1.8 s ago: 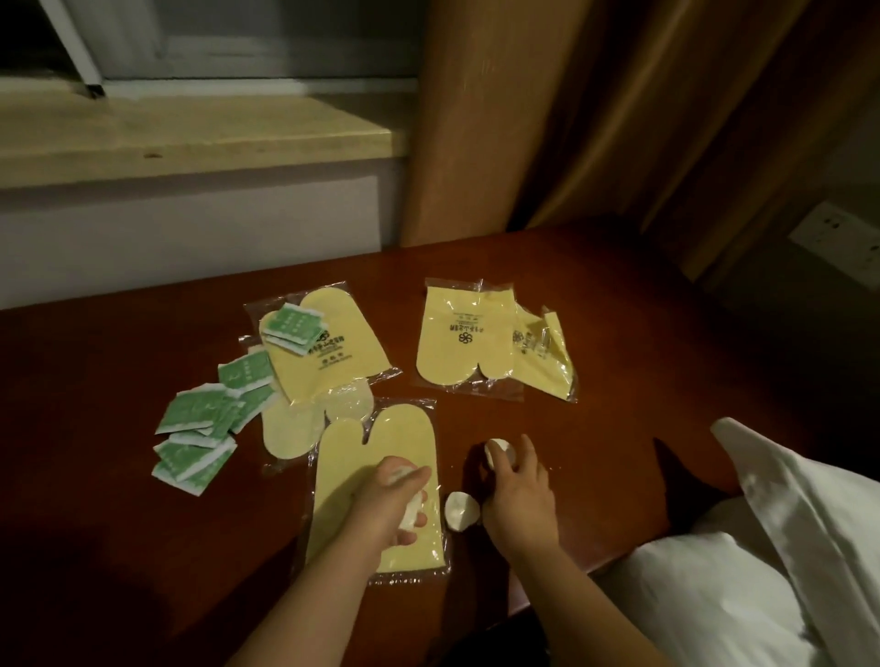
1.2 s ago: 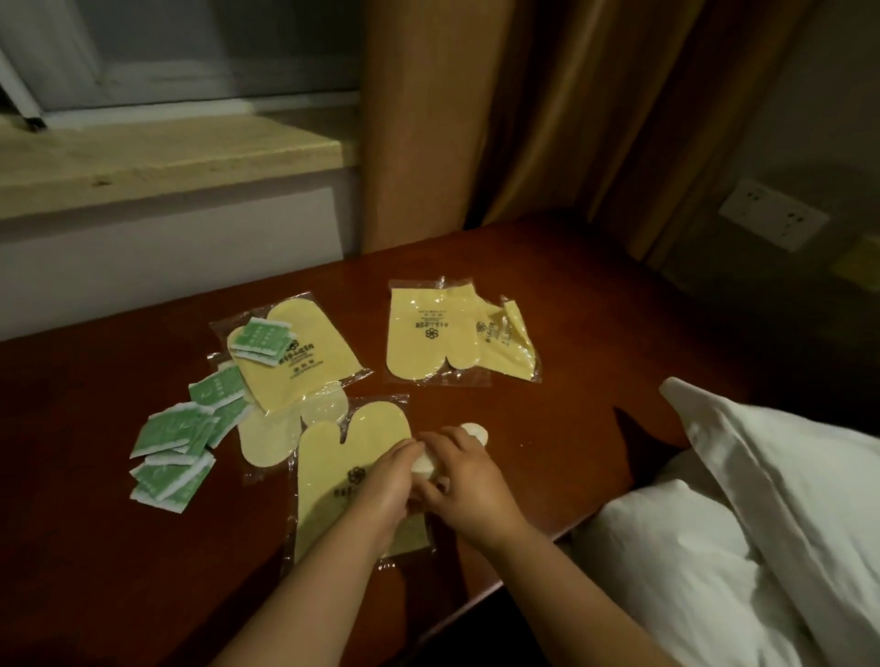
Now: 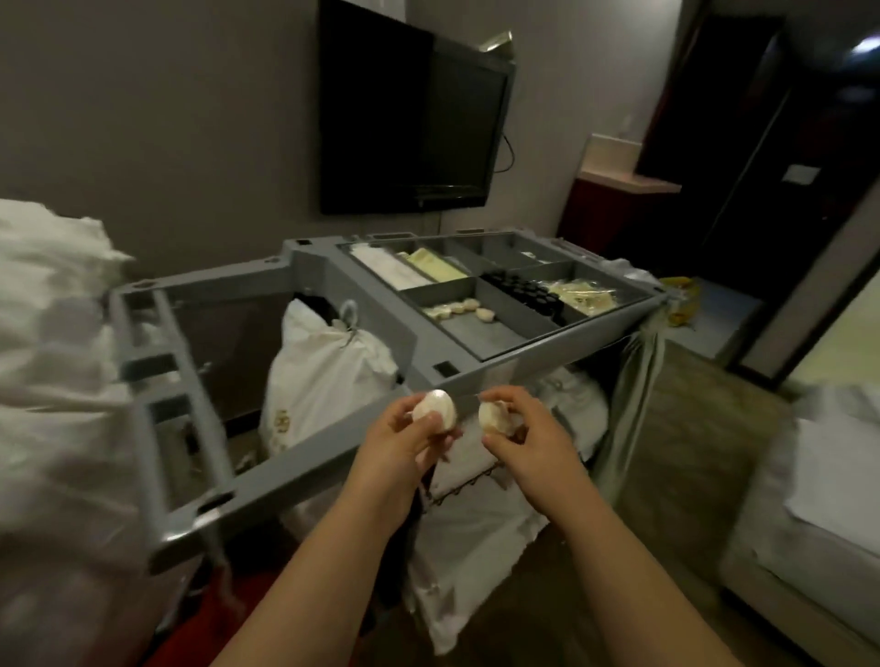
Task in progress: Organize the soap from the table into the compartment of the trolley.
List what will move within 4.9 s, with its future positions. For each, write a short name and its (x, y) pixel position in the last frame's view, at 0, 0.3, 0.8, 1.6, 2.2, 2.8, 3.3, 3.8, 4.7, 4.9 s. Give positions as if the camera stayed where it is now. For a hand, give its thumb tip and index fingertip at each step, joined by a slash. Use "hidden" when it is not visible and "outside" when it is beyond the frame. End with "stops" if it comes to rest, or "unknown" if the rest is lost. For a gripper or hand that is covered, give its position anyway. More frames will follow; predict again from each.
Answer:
small round white soap: (435, 410) (474, 331) (455, 322) hidden hidden hidden hidden hidden hidden hidden
small round white soap: (492, 415) (521, 337) (468, 320) (465, 308) hidden hidden hidden hidden hidden hidden
small round white soap: hidden hidden hidden hidden hidden hidden hidden hidden outside (91, 512)
small round white soap: hidden hidden hidden hidden hidden hidden hidden hidden outside (180, 488)
left hand: (441, 415)/(446, 403) (475, 331)/(474, 320) (460, 321)/(440, 316) (453, 298)/(440, 290) unknown
right hand: (481, 436)/(474, 401) (510, 343)/(514, 324) (471, 322)/(462, 309) (465, 297)/(452, 278) unknown

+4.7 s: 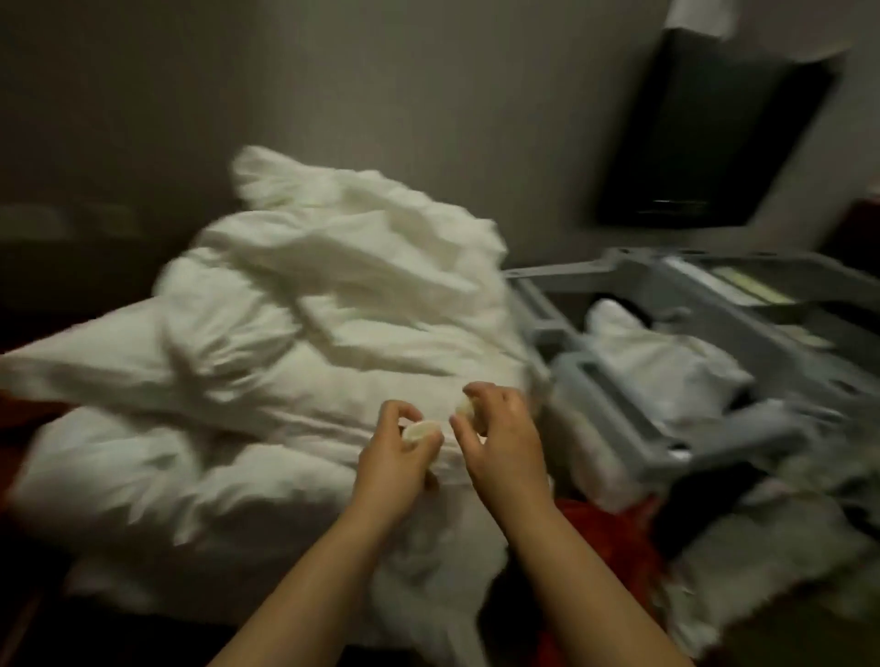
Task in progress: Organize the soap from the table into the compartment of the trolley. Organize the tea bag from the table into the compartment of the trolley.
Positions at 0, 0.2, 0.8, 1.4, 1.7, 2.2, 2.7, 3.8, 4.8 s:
small round white soap: (419, 433) (719, 431) outside (780, 336) hidden hidden hidden hidden hidden
small round white soap: (466, 411) (777, 432) outside (797, 348) (778, 350) (782, 346) hidden hidden hidden
left hand: (435, 433)/(424, 424) (735, 433)/(742, 428) outside (785, 344)/(774, 342) (786, 340)/(772, 335) (784, 351)/(772, 354) (807, 362)/(780, 341) outside outside
right hand: (450, 415)/(455, 387) (771, 442)/(771, 413) outside (807, 348)/(791, 339) (792, 350)/(772, 337) (790, 338)/(773, 324) (813, 369)/(784, 339) (815, 615)/(768, 601) outside

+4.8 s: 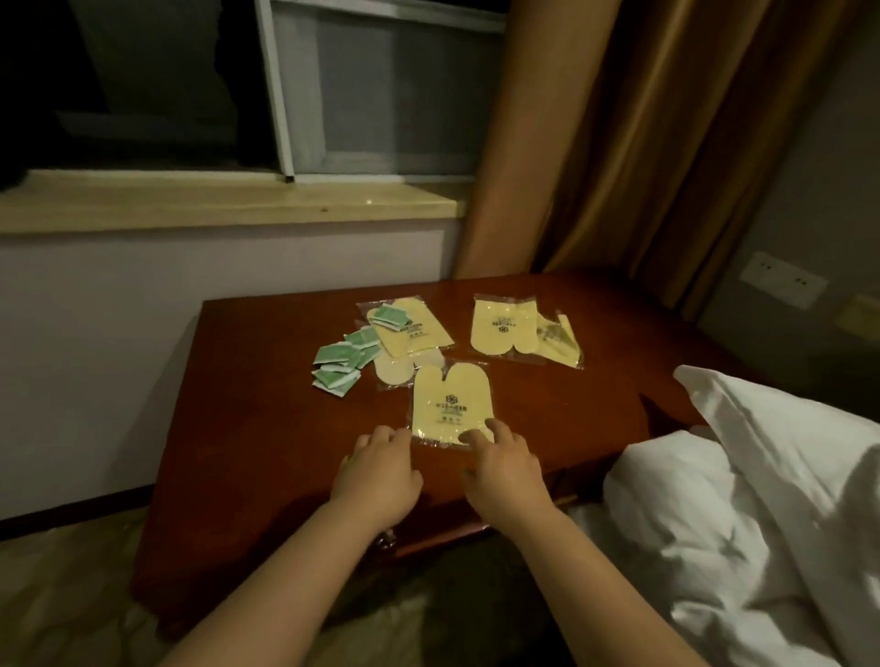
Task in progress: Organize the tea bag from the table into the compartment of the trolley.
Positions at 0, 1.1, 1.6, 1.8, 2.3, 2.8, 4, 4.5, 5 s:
bunch of green tea bags: (335, 369) (331, 358) (333, 339) (341, 335) (316, 352) (327, 351) (562, 396) hidden hidden
green tea bag: hidden hidden hidden hidden (350, 348) (346, 328) (614, 393) hidden hidden
left hand: (420, 459)/(413, 420) (334, 373)/(309, 380) (330, 339)/(337, 333) (340, 331)/(345, 327) (316, 350)/(312, 352) (324, 347)/(325, 347) (592, 397)/(609, 394) unknown
right hand: (462, 461)/(461, 425) (336, 357)/(332, 341) (335, 341)/(337, 333) (344, 338)/(341, 339) (361, 357)/(344, 325) (355, 326)/(345, 322) (595, 404)/(635, 383) unknown

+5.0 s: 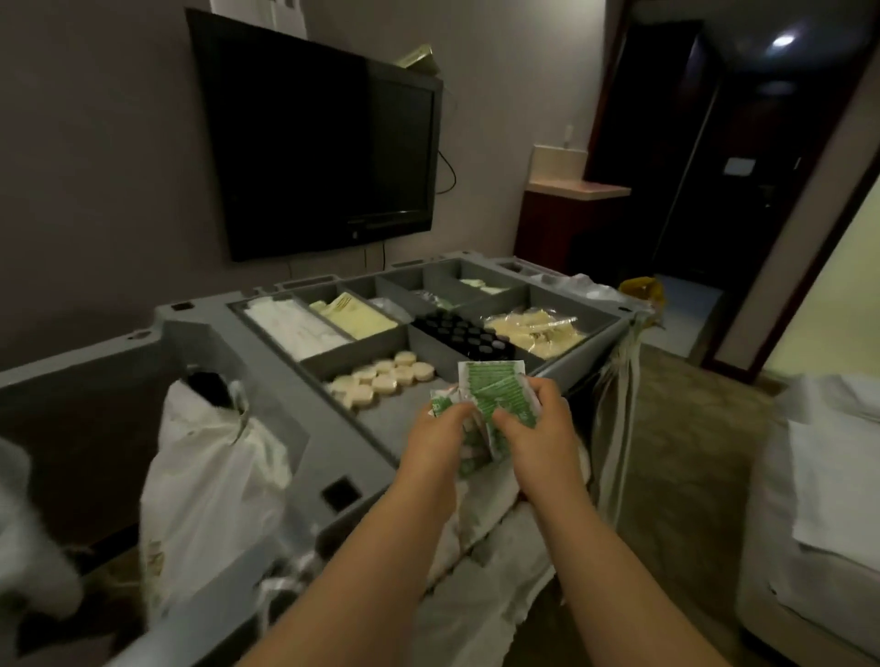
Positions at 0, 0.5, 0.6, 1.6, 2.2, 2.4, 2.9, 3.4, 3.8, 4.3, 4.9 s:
bunch of green tea bags: (454, 424) (442, 285) (439, 281) (449, 300) stops
green tea bag: (496, 393) (477, 275) (477, 272) hidden hidden hidden hidden hidden hidden hidden hidden
left hand: (471, 404)/(479, 394) (446, 285)/(450, 279) (438, 280)/(438, 275) (422, 277)/(408, 265) (425, 287)/(406, 277) (357, 302)/(325, 291) unknown
right hand: (494, 406)/(501, 386) (481, 271)/(479, 273) (480, 268)/(479, 272) (434, 279)/(420, 268) (424, 288)/(409, 275) (358, 292)/(336, 277) unknown

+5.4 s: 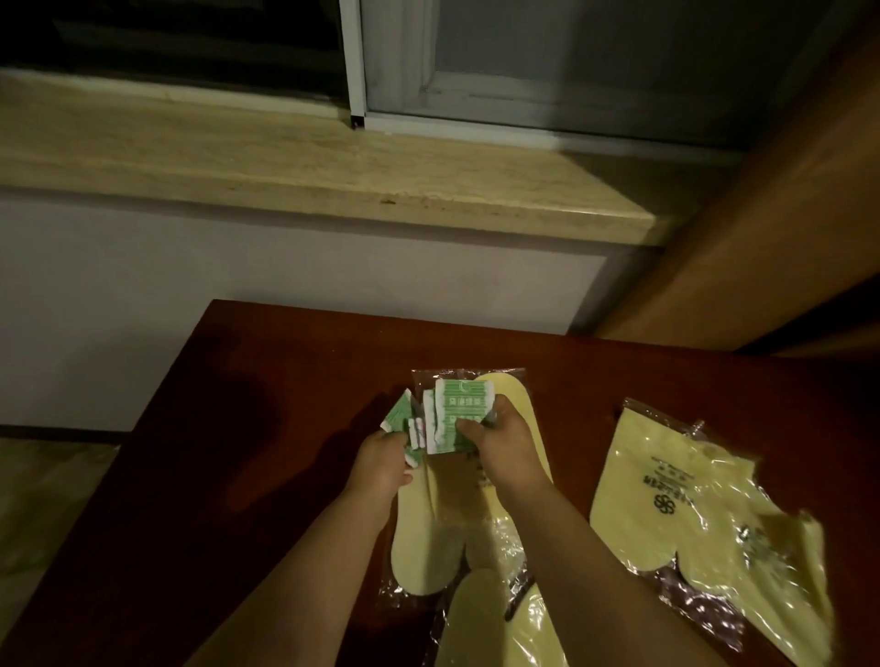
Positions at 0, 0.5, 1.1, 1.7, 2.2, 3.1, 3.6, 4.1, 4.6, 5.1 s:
green tea bag: (403, 421) (390, 455) hidden hidden hidden hidden hidden hidden hidden hidden
small stack of green tea bags: (461, 413) (464, 492) hidden hidden hidden hidden hidden hidden hidden hidden
left hand: (404, 436)/(417, 438) (409, 491)/(421, 460) unknown
right hand: (461, 421)/(461, 403) (461, 504)/(455, 475) unknown

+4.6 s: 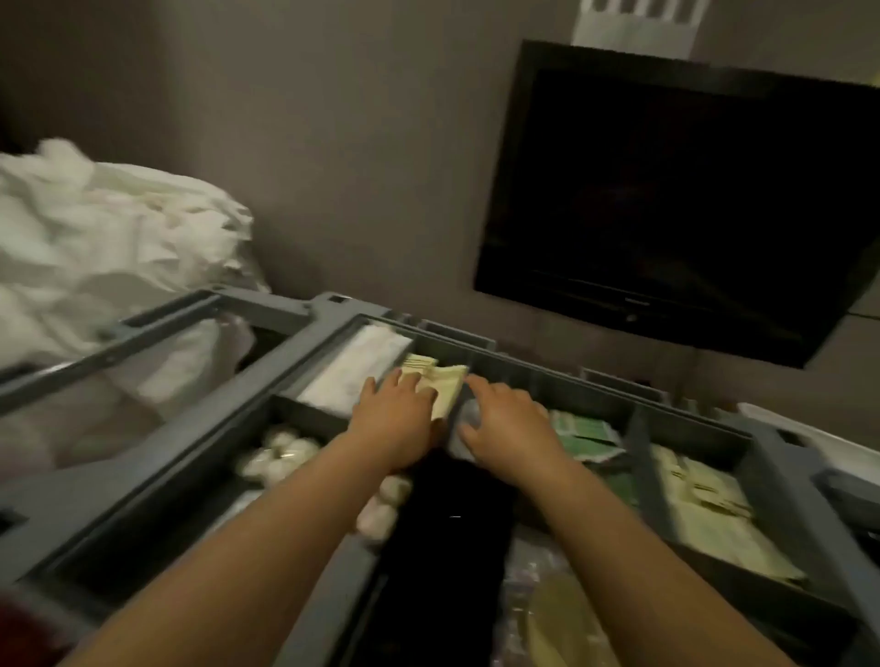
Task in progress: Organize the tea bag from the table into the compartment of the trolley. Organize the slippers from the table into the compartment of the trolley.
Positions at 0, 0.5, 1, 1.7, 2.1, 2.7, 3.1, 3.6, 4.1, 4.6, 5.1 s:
left hand: (444, 414)/(434, 382) outside outside outside outside outside outside outside outside outside outside
right hand: (457, 418)/(463, 369) outside outside outside outside outside outside outside outside outside outside

